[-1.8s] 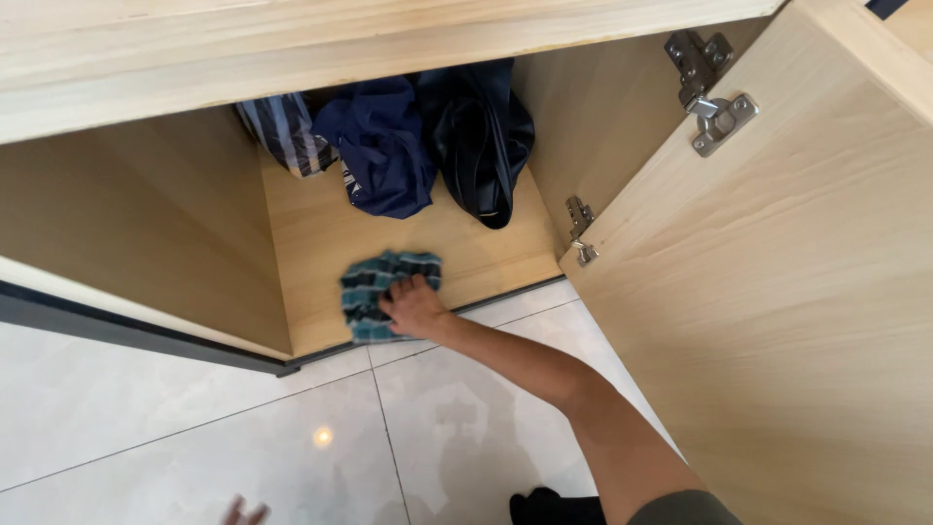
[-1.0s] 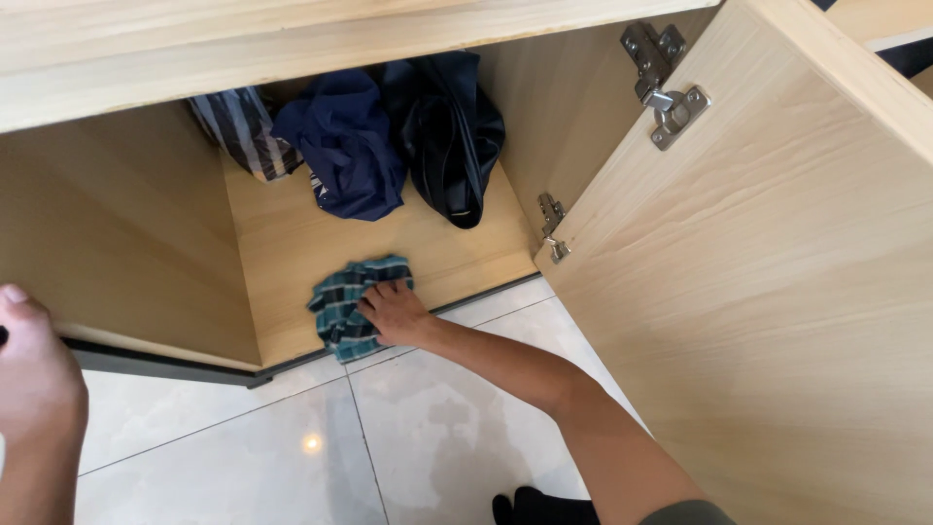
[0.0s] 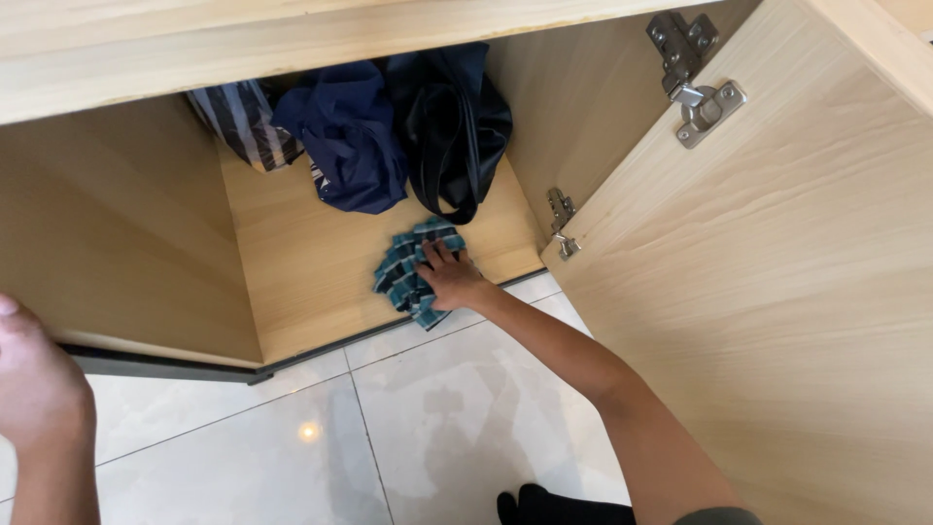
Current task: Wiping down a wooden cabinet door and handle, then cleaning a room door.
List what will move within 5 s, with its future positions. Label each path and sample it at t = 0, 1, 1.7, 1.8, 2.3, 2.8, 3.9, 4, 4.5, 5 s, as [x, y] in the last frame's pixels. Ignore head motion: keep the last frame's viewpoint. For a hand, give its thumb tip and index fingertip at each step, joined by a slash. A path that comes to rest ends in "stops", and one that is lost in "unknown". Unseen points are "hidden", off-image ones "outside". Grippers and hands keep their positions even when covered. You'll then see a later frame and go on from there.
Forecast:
teal plaid cloth: [418, 270] [304, 347] [366, 281] [307, 328] [390, 253] [439, 243] [509, 239] [490, 254] [324, 399] outside
light wooden cabinet door: [773, 292] [773, 292] [773, 292] [773, 292] [773, 292] [773, 292] [773, 292] [773, 292] [773, 292] [822, 303]
left hand: [3, 302]/[44, 299] [51, 323]/outside [43, 302]/outside [46, 300]/outside [35, 310]/outside [7, 320]/outside [97, 245]/outside [104, 235]/outside [112, 224]/outside outside/[43, 127]
right hand: [441, 301]/[424, 258] [346, 377]/[307, 342] [376, 331]/[367, 279] [345, 373]/[308, 327] [387, 291]/[386, 248] [406, 272]/[432, 241] [502, 268]/[503, 236] [481, 271]/[483, 248] [363, 383]/[355, 367] outside

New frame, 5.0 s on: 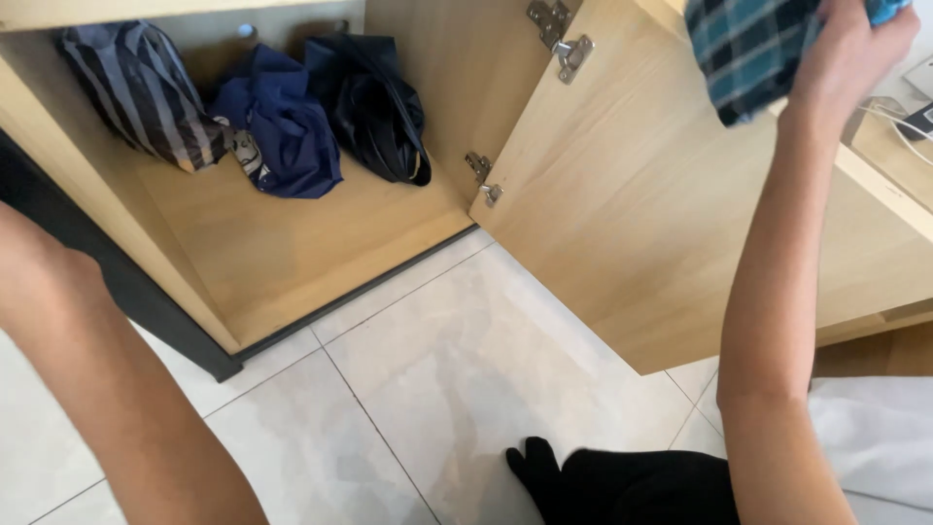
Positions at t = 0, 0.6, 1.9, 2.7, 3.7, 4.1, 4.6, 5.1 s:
teal plaid cloth: [761, 51] [719, 107] [366, 10] [444, 20] [450, 3] [319, 255] [364, 167] [429, 32]
light wooden cabinet door: [671, 197] [682, 224] [321, 174] [323, 122] stops
left hand: outside outside/[26, 104] [70, 63]/outside [58, 90]/outside [35, 128]/outside [38, 131]/outside [24, 134]/outside [13, 141]/outside
right hand: outside/[848, 5] [768, 107]/[781, 108] outside [364, 80]/[429, 15] [398, 71]/[447, 23] [340, 250]/[296, 266] [364, 197]/[339, 183] [374, 113]/[394, 49]

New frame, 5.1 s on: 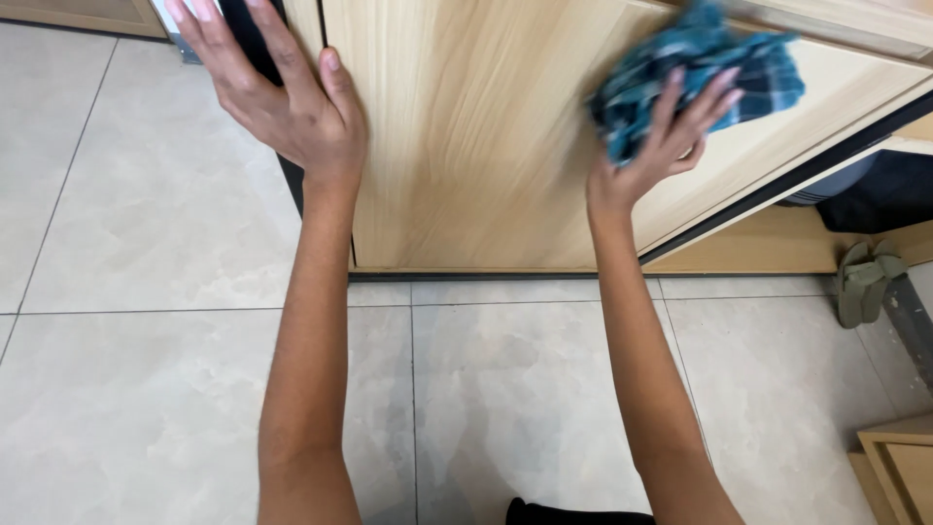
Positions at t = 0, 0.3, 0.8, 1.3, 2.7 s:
teal plaid cloth: [694, 85] [535, 219] [719, 135] [587, 253] [630, 251]
left hand: [320, 61]/[250, 5] [314, 62]/[263, 6] [326, 57]/outside [328, 65]/[286, 4] [315, 77]/[319, 87]
right hand: [592, 140]/[647, 87] [535, 252]/[521, 221] [661, 153]/[719, 145] [612, 230]/[595, 233] [654, 233]/[637, 230]

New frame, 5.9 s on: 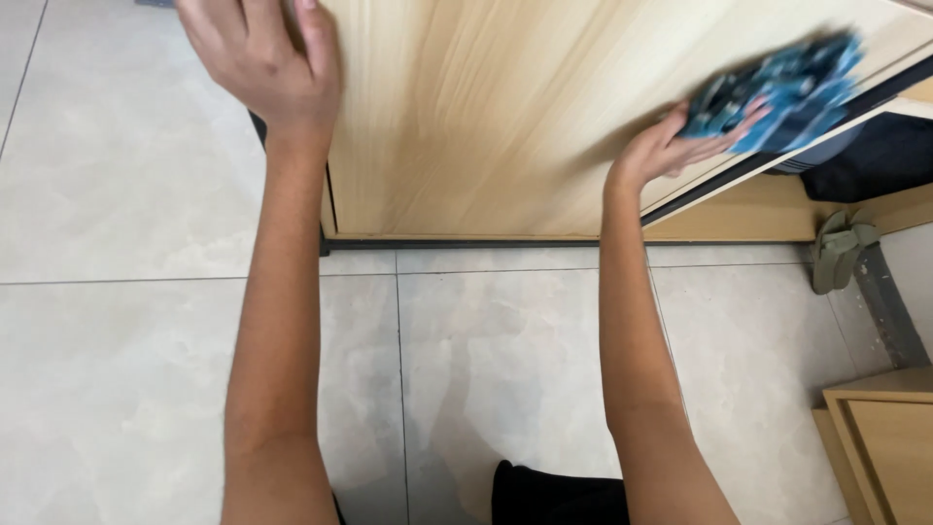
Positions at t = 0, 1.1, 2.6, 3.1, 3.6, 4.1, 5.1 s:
teal plaid cloth: [773, 99] [736, 143] outside [318, 13] [190, 79] hidden outside
right hand: [686, 105]/[744, 119] [713, 110]/[742, 129] [336, 37]/[393, 3] unknown

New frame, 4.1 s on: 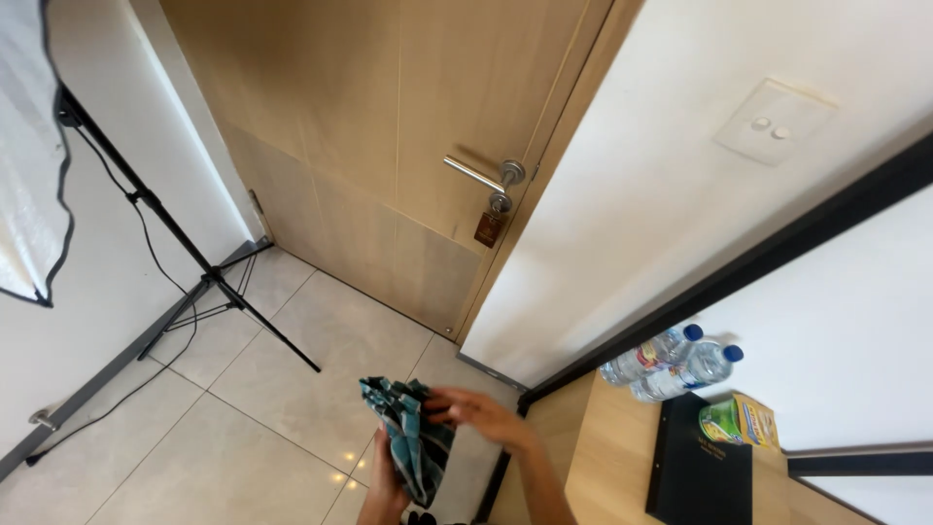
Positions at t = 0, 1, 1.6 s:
teal plaid cloth: [413, 437] [464, 278] [466, 286]
left hand: [379, 418]/[408, 406] [472, 276]/[459, 255] [499, 308]/[488, 277]
right hand: [453, 403]/[437, 382] [634, 318]/[676, 310] [634, 346]/[678, 344]

